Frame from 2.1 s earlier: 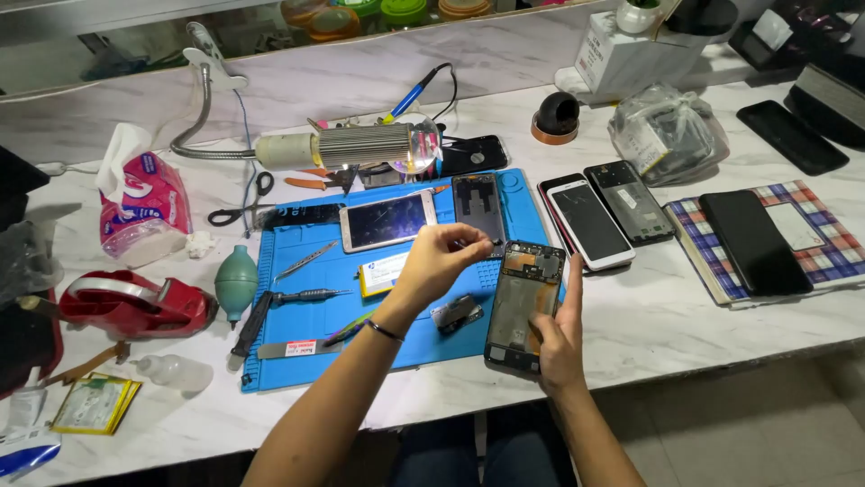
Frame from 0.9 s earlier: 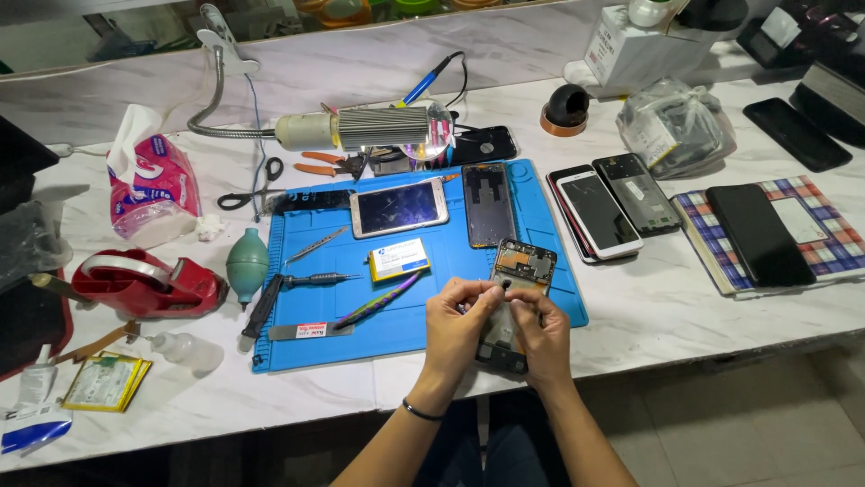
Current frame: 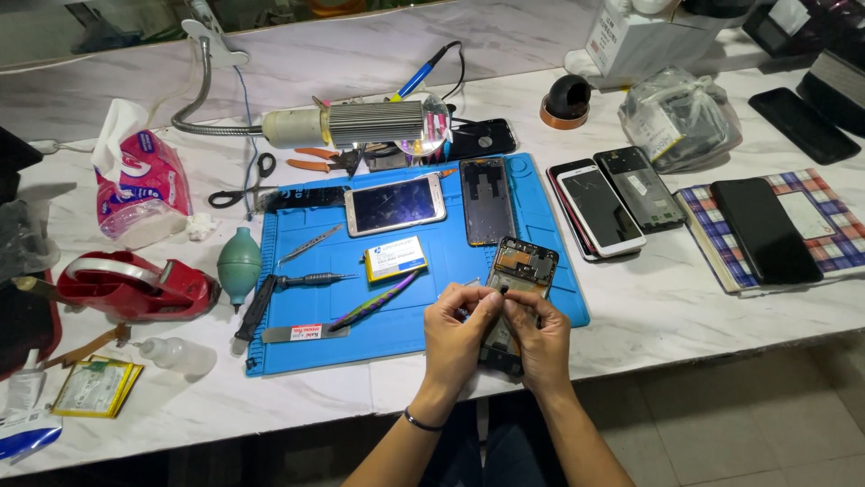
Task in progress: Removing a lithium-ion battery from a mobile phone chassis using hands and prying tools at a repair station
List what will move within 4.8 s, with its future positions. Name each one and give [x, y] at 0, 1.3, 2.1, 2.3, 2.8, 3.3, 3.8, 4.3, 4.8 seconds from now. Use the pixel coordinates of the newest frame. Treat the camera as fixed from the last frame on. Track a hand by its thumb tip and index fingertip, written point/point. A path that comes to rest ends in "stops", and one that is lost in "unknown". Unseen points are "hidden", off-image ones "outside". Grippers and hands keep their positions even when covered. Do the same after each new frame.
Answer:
opened phone chassis: [515, 306] [498, 327] [492, 337] [493, 343] [497, 364] [494, 363] [492, 370] [491, 363] [501, 343]
tiny black phone component: [503, 288] [484, 313] [463, 312] [447, 283] [481, 305] hidden hidden hidden hidden
left hand: [502, 297]/[501, 295] [469, 323]/[479, 303] [458, 318]/[461, 304] [445, 291]/[443, 279] [480, 316]/[480, 303] [474, 307]/[466, 294] [467, 313]/[461, 292] [466, 325]/[467, 302] [477, 330]/[475, 315]
right hand: [503, 298]/[503, 293] [491, 321]/[486, 327] [488, 323]/[477, 331] [497, 330]/[496, 293] [504, 316]/[533, 261] [501, 317]/[532, 248] [487, 327]/[514, 256] [490, 318]/[524, 251] [506, 301]/[553, 245]

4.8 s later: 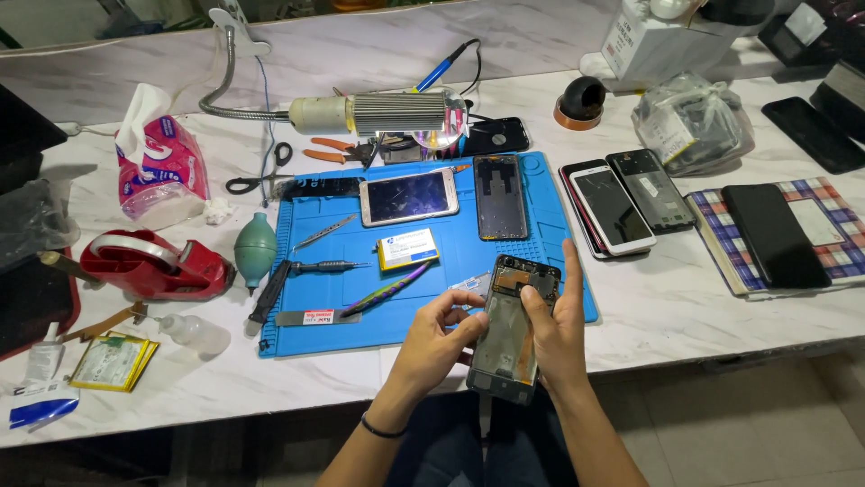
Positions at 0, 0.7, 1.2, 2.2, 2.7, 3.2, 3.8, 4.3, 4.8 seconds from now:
opened phone chassis: [514, 330] [508, 339] [510, 339] [516, 345] [523, 349] [524, 354] [517, 362] [519, 373] [521, 374]
left hand: [490, 317]/[488, 304] [491, 337]/[500, 336] [494, 339]/[504, 338] [502, 342]/[511, 337] [507, 352]/[514, 347] [507, 357]/[518, 347] [490, 312]/[497, 286] [497, 299]/[499, 287] [495, 302]/[500, 288]
right hand: [521, 288]/[568, 236] [528, 279]/[518, 267] [524, 276]/[517, 269] [530, 274]/[524, 271] [532, 277]/[526, 273] [532, 287]/[537, 273] [522, 291]/[527, 272] [513, 307]/[517, 277] [514, 307]/[520, 275]

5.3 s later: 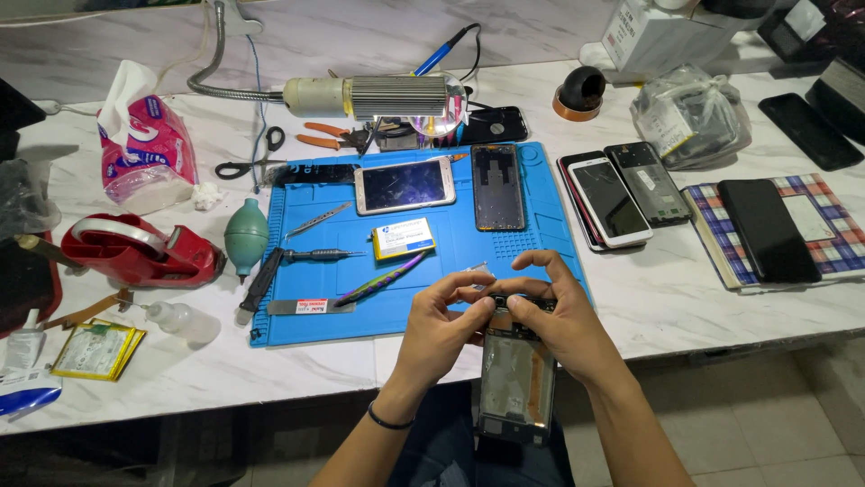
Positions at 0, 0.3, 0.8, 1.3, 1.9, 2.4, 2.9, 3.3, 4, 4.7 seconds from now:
left hand: [494, 300]/[496, 279] [495, 301]/[495, 282] [496, 304]/[487, 307] [493, 301]/[489, 306] [497, 303]/[496, 303] [499, 306]/[496, 305] [499, 307]/[495, 310] [501, 311]/[494, 313] [501, 313]/[498, 321] [500, 314]/[499, 322]
right hand: [507, 304]/[512, 271] [508, 306]/[511, 271] [511, 309]/[514, 273] [518, 299]/[524, 264] [512, 299]/[517, 265] [515, 299]/[515, 263] [514, 301]/[514, 266] [518, 312]/[516, 266] [520, 309]/[524, 281] [521, 310]/[527, 285]

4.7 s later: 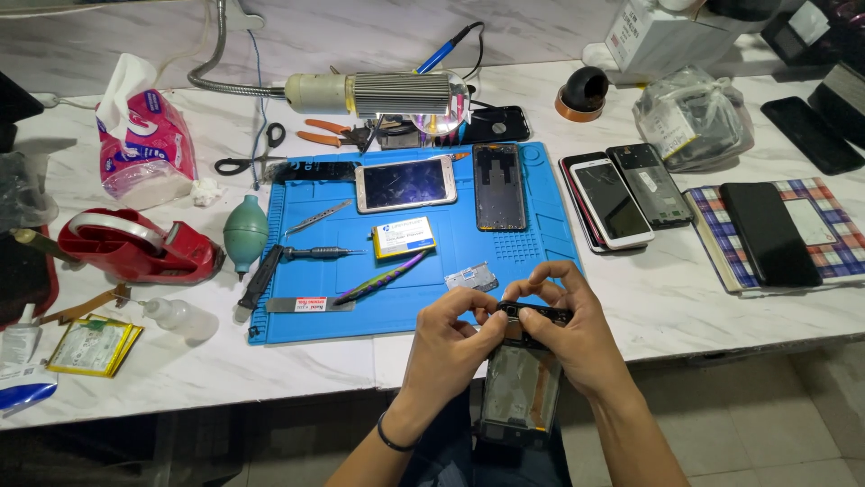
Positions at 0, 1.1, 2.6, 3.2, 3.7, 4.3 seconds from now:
opened phone chassis: [523, 373] [522, 373] [518, 371] [519, 299] [526, 299] [525, 296]
left hand: [502, 315]/[501, 323] [499, 319]/[495, 324] [501, 314]/[505, 308] [513, 360]/[462, 265] [532, 357]/[469, 262] [411, 253]/[421, 219]
right hand: [522, 312]/[529, 286] [522, 319]/[534, 294] [526, 308]/[550, 289] [565, 246]/[580, 227] [544, 290]/[496, 267] [592, 272]/[493, 256]

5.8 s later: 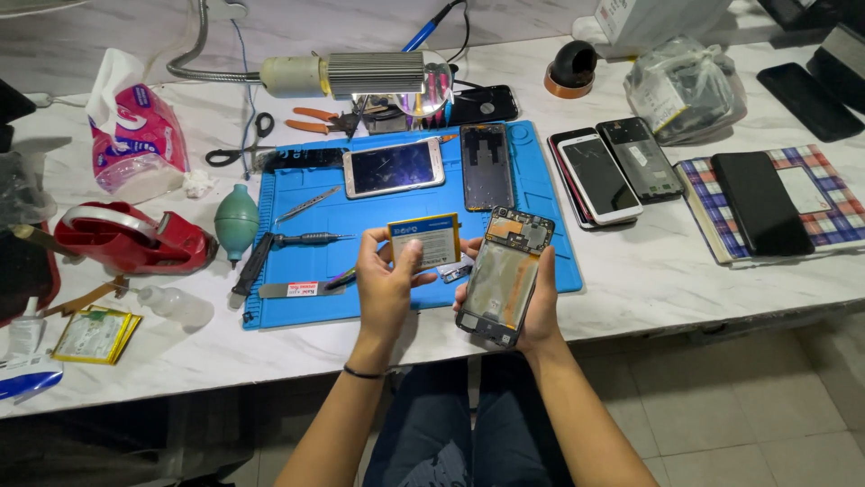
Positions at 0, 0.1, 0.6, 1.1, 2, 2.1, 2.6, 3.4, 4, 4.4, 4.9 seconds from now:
yellow-edged battery with blue and white label: [424, 242] [445, 250] [465, 245] [446, 256] stops
left hand: [416, 244]/[400, 235] [435, 246]/[417, 233] [457, 281]/[463, 266] [465, 259]/[486, 268] [473, 286]/[474, 289] [467, 289]/[474, 294] [467, 299]/[467, 304] [454, 314]/[459, 314] [459, 322]/[456, 324] [457, 318]/[462, 321] [443, 336]/[465, 313]
right hand: [560, 251]/[470, 243] [558, 256]/[469, 247] [555, 252]/[482, 234] [555, 255]/[476, 246] [543, 248]/[469, 258] [546, 249]/[468, 258] [542, 237]/[464, 248] [545, 247]/[469, 237] stops

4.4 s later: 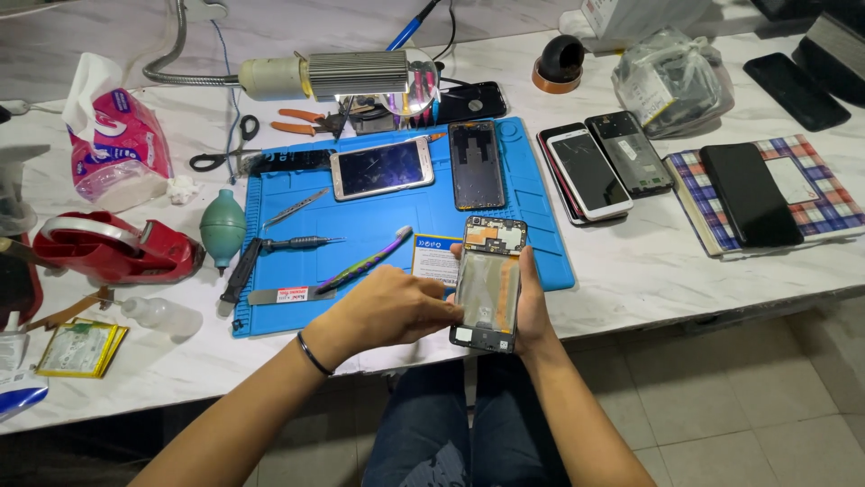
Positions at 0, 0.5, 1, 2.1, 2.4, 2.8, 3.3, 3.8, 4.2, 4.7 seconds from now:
yellow-edged battery with blue and white label: [437, 260] [437, 260] [437, 260] [416, 272] [377, 271] [442, 297] [490, 293] [488, 286] [488, 288] [483, 293]
left hand: [451, 320]/[456, 323] [438, 338]/[459, 315] [413, 256]/[401, 223] [420, 284]/[415, 254] [374, 284]/[405, 245] [448, 316]/[474, 307] [478, 312]/[482, 288] [473, 297]/[472, 271] [492, 310]/[479, 273] [489, 324]/[471, 313]
right hand: [533, 244]/[463, 237] [535, 248]/[470, 237] [541, 250]/[462, 243] [504, 272]/[479, 236] [505, 275]/[471, 250] [504, 272]/[489, 234] [540, 267]/[492, 233] [535, 275]/[468, 268] [538, 272]/[482, 253] [542, 270]/[496, 234]

